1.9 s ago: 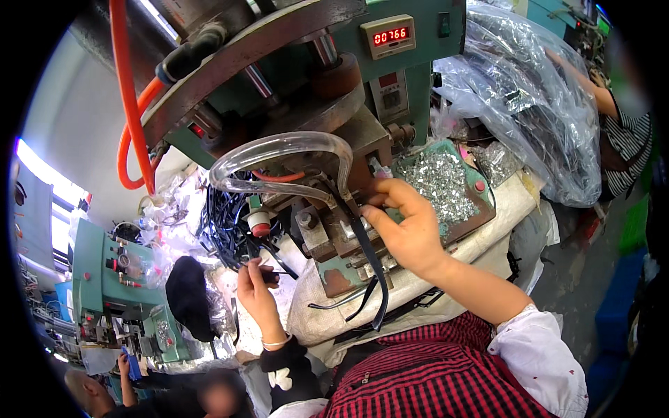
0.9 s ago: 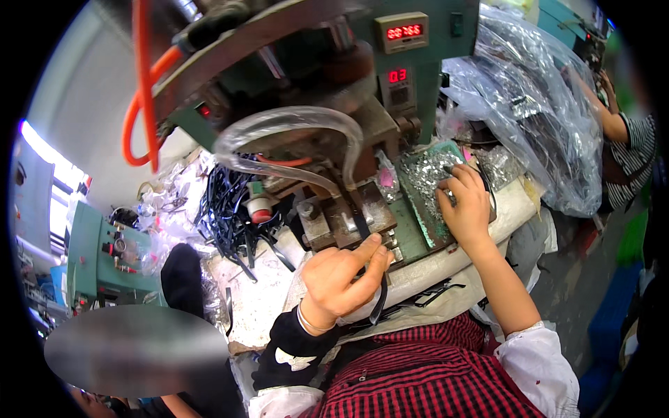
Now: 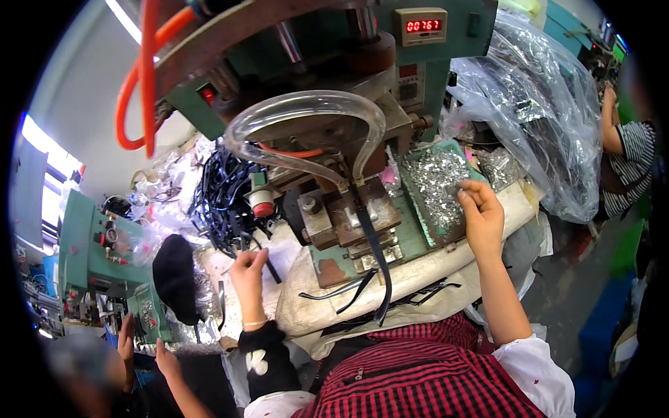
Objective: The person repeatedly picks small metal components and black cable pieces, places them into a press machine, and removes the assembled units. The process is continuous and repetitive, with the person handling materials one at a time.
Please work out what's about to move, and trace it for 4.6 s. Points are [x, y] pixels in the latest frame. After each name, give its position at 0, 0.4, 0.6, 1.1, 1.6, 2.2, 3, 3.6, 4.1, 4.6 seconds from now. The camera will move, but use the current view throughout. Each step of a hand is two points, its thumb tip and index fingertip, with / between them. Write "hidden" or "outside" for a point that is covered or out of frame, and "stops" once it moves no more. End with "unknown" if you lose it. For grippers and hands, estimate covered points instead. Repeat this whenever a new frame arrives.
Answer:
black plastic eyeglass temple arm: [268, 263] [274, 247] [270, 254] [368, 257] [369, 256] [366, 269] [366, 269] hidden hidden hidden
black plastic eyeglass temple arm: hidden hidden hidden hidden hidden [240, 241] [242, 252] [381, 267] [401, 237] [419, 205]
left hand: [264, 251]/[262, 259] [266, 241]/[266, 245] [271, 260]/[263, 254] [379, 271]/[382, 267] [393, 263]/[389, 259] [242, 250]/[238, 260] [229, 255]/[233, 251] [388, 271]/[386, 260] [398, 271]/[393, 265] [240, 228]/[234, 239]
right hand: [455, 194]/[453, 187] [369, 201]/[372, 175] [361, 201]/[368, 168] [437, 202]/[441, 182] [453, 186]/[452, 179] [439, 168]/[436, 160] [366, 204]/[373, 169] [462, 219]/[469, 203] [461, 180]/[464, 173] [455, 165]/[450, 154]

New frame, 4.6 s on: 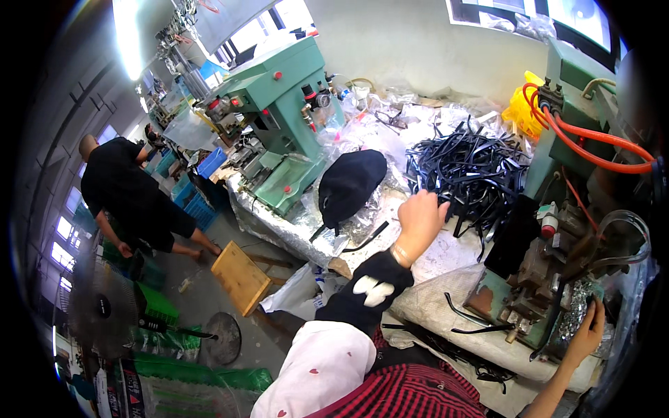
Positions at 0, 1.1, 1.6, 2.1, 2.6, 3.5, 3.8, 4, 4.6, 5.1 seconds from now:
black plastic eyeglass temple arm: hidden [542, 230] [549, 323] [547, 327] [547, 327] [547, 327] hidden hidden hidden hidden
black plastic eyeglass temple arm: hidden hidden hidden hidden [450, 221] [533, 211] [554, 320] stops
left hand: [446, 206]/[434, 208] [543, 230]/[547, 224] [541, 319]/[552, 318] [500, 321]/[513, 315] [454, 217]/[448, 220] [544, 219]/[546, 213] [544, 329]/[553, 326] [545, 329]/[551, 324] [484, 295]/[499, 284] [428, 235]/[424, 233]
right hand: [594, 309]/[597, 299] [563, 280]/[577, 264] [579, 315]/[584, 316] [578, 325]/[585, 320] [579, 313]/[582, 308] [561, 280]/[579, 261] [571, 325]/[581, 318] [581, 318]/[587, 316] [590, 328]/[591, 323] [583, 338]/[587, 331]

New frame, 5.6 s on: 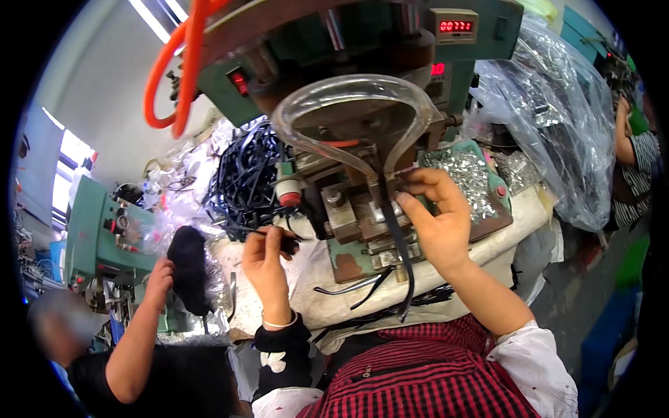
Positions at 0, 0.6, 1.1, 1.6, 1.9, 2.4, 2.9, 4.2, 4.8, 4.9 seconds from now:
black plastic eyeglass temple arm: [270, 233] [406, 242] [419, 242] [424, 241] [424, 241] [424, 241] hidden hidden hidden hidden
black plastic eyeglass temple arm: hidden hidden hidden hidden hidden [281, 204] [255, 205] [408, 257] stops
left hand: [271, 229]/[279, 229] [412, 258]/[401, 250] [420, 249]/[411, 249] [293, 263]/[293, 251] [255, 235]/[255, 233] [280, 219]/[278, 212] [289, 192]/[280, 186] [250, 257]/[250, 251] [282, 224]/[279, 221] [279, 225]/[279, 221]
right hand: [400, 199]/[408, 178] [460, 198]/[459, 175] [488, 178]/[487, 174] [489, 184]/[489, 175] [470, 172]/[466, 160] [464, 194]/[462, 182] [391, 201]/[397, 167] [475, 180]/[473, 175] [452, 201]/[448, 188] [415, 194]/[412, 177]

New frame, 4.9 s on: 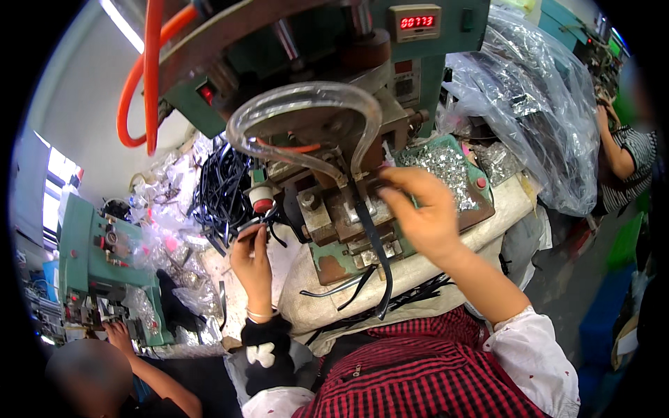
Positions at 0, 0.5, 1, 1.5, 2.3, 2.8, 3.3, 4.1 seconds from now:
black plastic eyeglass temple arm: [254, 223] [236, 239] [379, 253] [383, 255] [383, 255] hidden hidden hidden
black plastic eyeglass temple arm: hidden hidden hidden hidden [264, 250] [237, 259] [377, 249] [394, 247]
left hand: [261, 233]/[260, 228] [259, 223]/[250, 217] [390, 258]/[387, 256] [342, 313]/[354, 303] [267, 246]/[266, 231] [247, 260]/[246, 258] [383, 250]/[388, 247] [257, 223]/[255, 221]
right hand: [387, 191]/[383, 176] [366, 211]/[369, 165] [440, 187]/[446, 173] [455, 181]/[457, 178] [427, 200]/[424, 191] [359, 197]/[361, 165] [444, 192]/[448, 180] [433, 166]/[429, 156]

